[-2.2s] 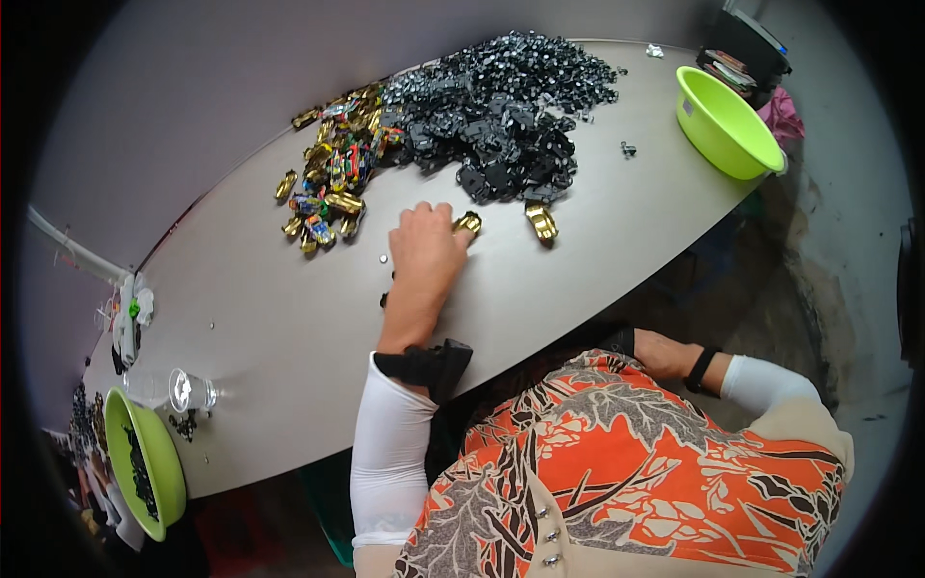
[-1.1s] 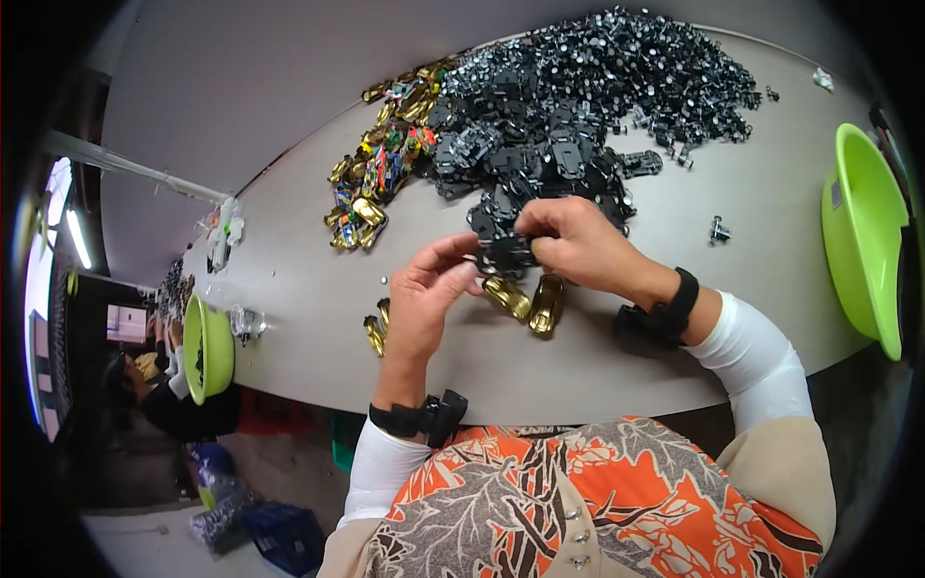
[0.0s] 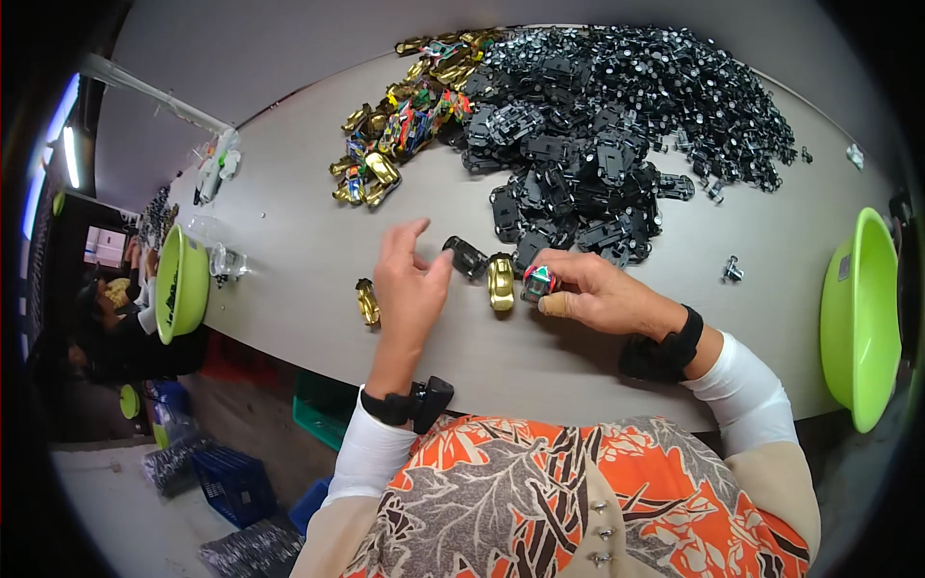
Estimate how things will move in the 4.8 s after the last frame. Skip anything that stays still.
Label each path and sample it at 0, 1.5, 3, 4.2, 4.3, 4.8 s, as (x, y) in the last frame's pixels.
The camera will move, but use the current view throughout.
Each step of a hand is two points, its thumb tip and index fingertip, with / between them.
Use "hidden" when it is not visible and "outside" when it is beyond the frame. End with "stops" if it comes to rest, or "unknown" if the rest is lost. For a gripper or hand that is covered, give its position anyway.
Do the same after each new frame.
gold toy car shell with green markings: (541, 282) (445, 237) (468, 217) (458, 226) (457, 225) (460, 232)
black toy car chassis: (464, 257) (465, 206) (469, 227) (454, 233) (454, 232) (461, 245)
left hand: (451, 257)/(439, 229) (437, 209)/(450, 189) (449, 212)/(472, 198) (448, 240)/(460, 197) (449, 241)/(460, 197) (456, 245)/(461, 208)
right hand: (540, 307)/(536, 290) (460, 232)/(465, 201) (471, 238)/(470, 205) (466, 242)/(455, 213) (465, 243)/(455, 215) (466, 252)/(465, 230)

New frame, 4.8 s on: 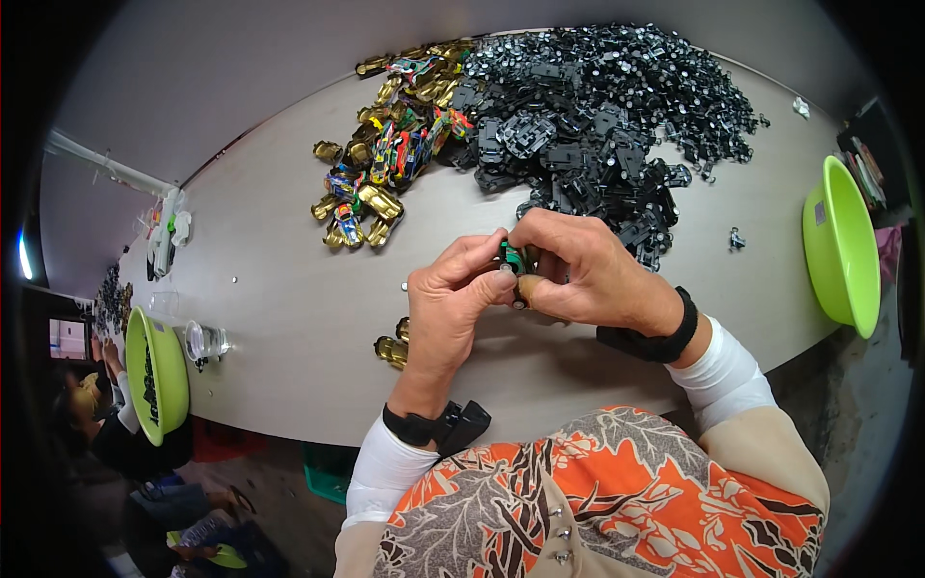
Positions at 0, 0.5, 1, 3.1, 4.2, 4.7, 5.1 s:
gold toy car shell with red and yellow markings: (544, 309) (544, 309) (544, 309) hidden (522, 302) (539, 265) (545, 253)
black toy car chassis: hidden hidden hidden hidden (490, 230) (515, 267) (504, 254)
left hand: (510, 274)/(506, 233) (506, 273)/(507, 239) (520, 285)/(520, 279) (342, 436)/(329, 416) (489, 248)/(489, 233) (510, 264)/(510, 232) (495, 257)/(503, 215)
right hand: (528, 280)/(525, 256) (524, 272)/(517, 250) (538, 264)/(533, 262) (542, 316)/(534, 301) (535, 313)/(527, 294) (542, 263)/(528, 238) (560, 248)/(542, 216)

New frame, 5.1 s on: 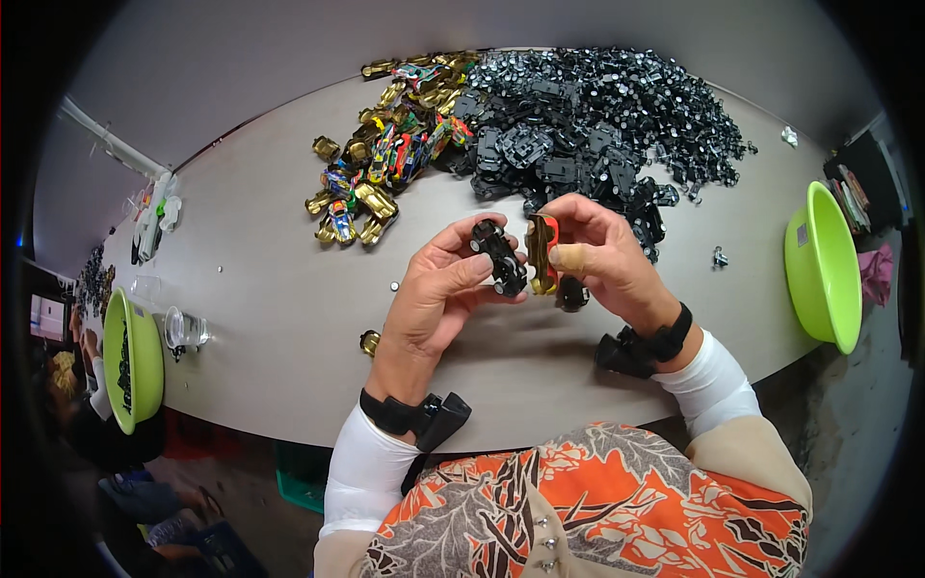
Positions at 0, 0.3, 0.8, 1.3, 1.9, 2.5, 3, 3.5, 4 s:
gold toy car shell with red and yellow markings: (542, 254) (546, 250) (534, 260) (546, 259) (542, 249) (533, 264) (527, 265) (529, 270) (534, 278)
black toy car chassis: (499, 257) (499, 256) (520, 275) (522, 280) (505, 258) (516, 271) (519, 280) (525, 289) (521, 287)
left hand: (491, 258)/(499, 220) (488, 254)/(497, 218) (521, 279)/(520, 235) (517, 288)/(519, 238) (499, 260)/(498, 220) (521, 284)/(518, 234) (525, 279)/(530, 237) (523, 275)/(530, 239) (519, 271)/(531, 258)
right hand: (554, 253)/(537, 222) (548, 267)/(544, 221) (537, 266)/(549, 262) (549, 262)/(552, 243) (542, 277)/(543, 230) (542, 288)/(535, 246) (533, 283)/(525, 248) (535, 286)/(529, 260) (542, 292)/(535, 261)

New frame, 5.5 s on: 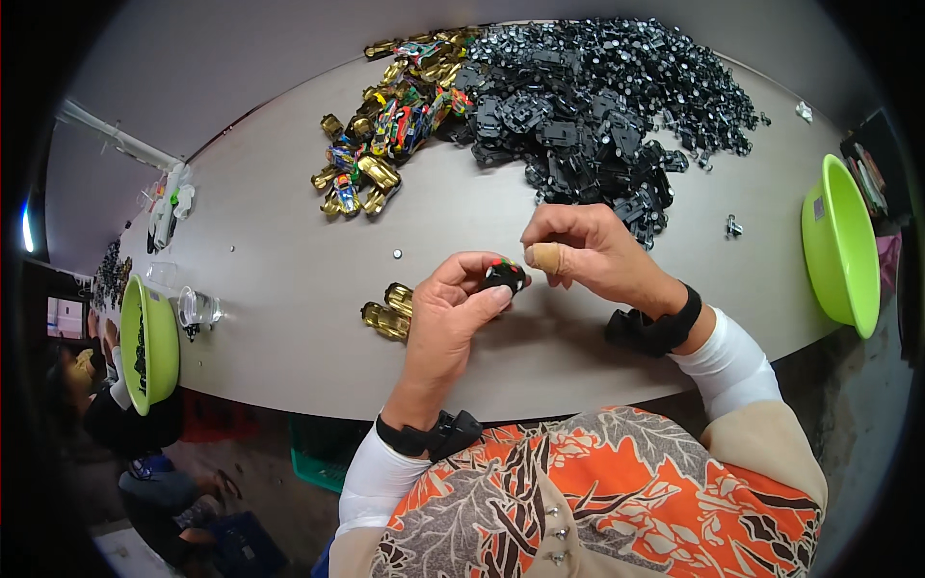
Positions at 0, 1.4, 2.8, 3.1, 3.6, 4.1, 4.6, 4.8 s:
gold toy car shell with blue markings: (400, 301) (400, 301) (468, 300) (455, 305) (504, 282) (489, 276) (495, 311) (510, 282)
black toy car chassis: hidden (521, 260) (449, 344) (448, 343) (440, 317) (476, 284) (488, 334) (471, 312)
left hand: (506, 288)/(501, 258) (443, 335)/(438, 302) (421, 358)/(448, 331) (428, 347)/(408, 327) (443, 317)/(428, 306) (484, 289)/(464, 292) (499, 327)/(480, 328) (486, 317)/(468, 297)
right hand: (533, 254)/(528, 260) (545, 285)/(542, 261) (508, 288)/(493, 280) (492, 300)/(472, 292) (525, 296)/(505, 275) (491, 295)/(492, 277) (513, 326)/(499, 299) (520, 292)/(510, 260)

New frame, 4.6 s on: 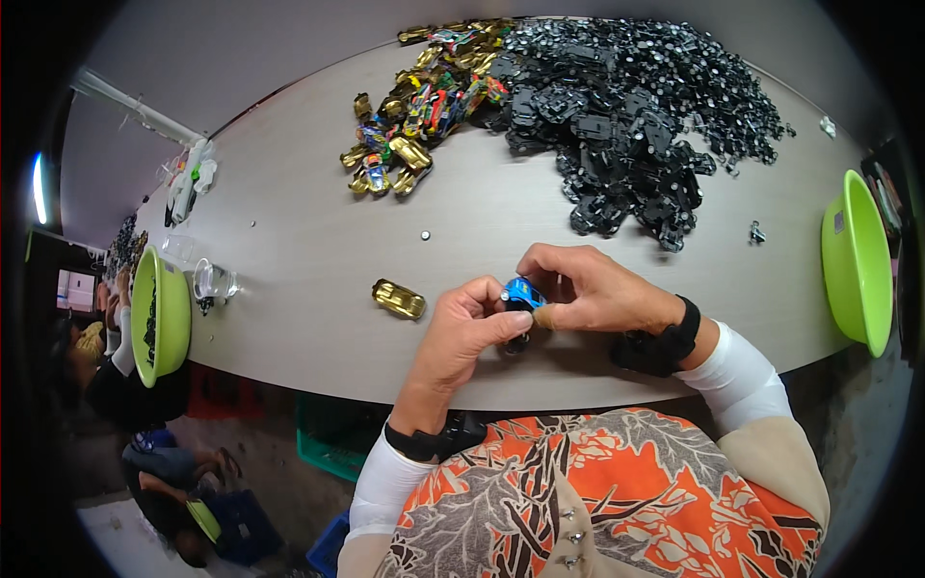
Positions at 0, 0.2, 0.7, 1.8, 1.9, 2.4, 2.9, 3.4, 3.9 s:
gold toy car shell with blue markings: (525, 296) (543, 267) (538, 266) (532, 279) (530, 283) (523, 291) (529, 294) (513, 281) (498, 268)
black toy car chassis: (515, 321) (499, 297) (514, 296) (513, 289) (513, 292) (514, 303) (511, 305) (512, 318) (500, 292)
left hand: (527, 313)/(508, 314) (514, 302)/(497, 282) (514, 292)/(513, 250) (519, 306)/(512, 249) (521, 313)/(512, 251) (523, 314)/(519, 269) (525, 327)/(523, 285) (524, 323)/(520, 307) (509, 288)/(502, 254)
right hand: (540, 314)/(527, 285) (550, 280)/(542, 246) (546, 283)/(534, 245) (546, 305)/(529, 261) (544, 308)/(522, 262) (534, 316)/(517, 278) (545, 301)/(535, 293) (537, 307)/(530, 297) (531, 306)/(540, 300)

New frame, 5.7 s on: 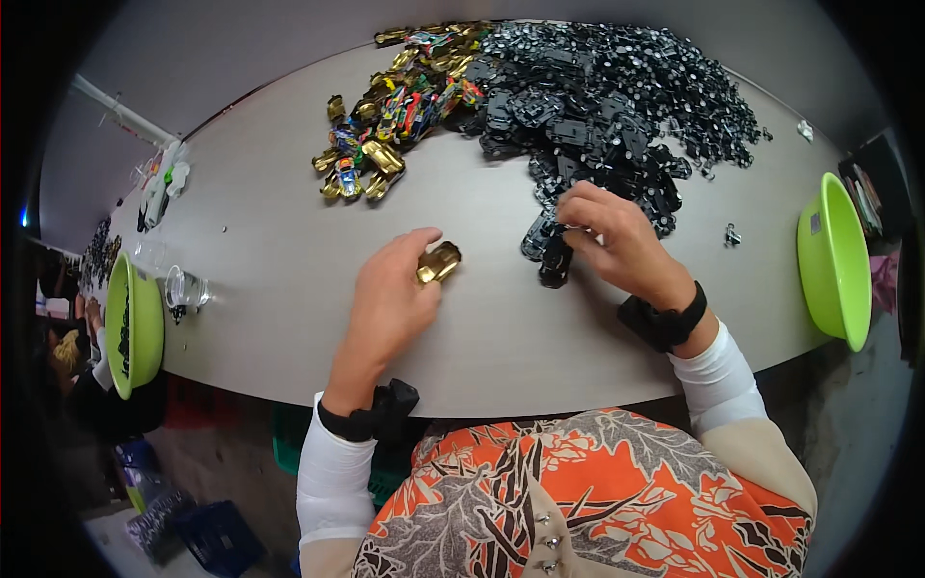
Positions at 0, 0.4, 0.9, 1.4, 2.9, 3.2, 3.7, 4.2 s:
gold toy car shell with blue and orange markings: (438, 262) (477, 247) (486, 241) (568, 201) (571, 185) (569, 188) (547, 202) (553, 197)
black toy car chassis: (541, 234) (541, 234) (541, 234) (541, 234) (520, 203) (522, 206) (528, 209) (538, 207)
black toy car chassis: (556, 260) (561, 257) (569, 253) (578, 248) stops
left hand: (425, 277)/(432, 236) (466, 256)/(476, 226) (464, 236)/(477, 204) (537, 202)/(525, 161) (515, 217)/(514, 180) (521, 223)/(517, 182) (539, 241)/(539, 196) (540, 230)/(547, 187)
right hand: (571, 239)/(567, 228) (535, 229)/(526, 218) (495, 265)/(491, 237) (583, 192)/(575, 193) (559, 224)/(562, 178) (554, 230)/(560, 183) (545, 244)/(540, 187) (549, 227)/(546, 200)

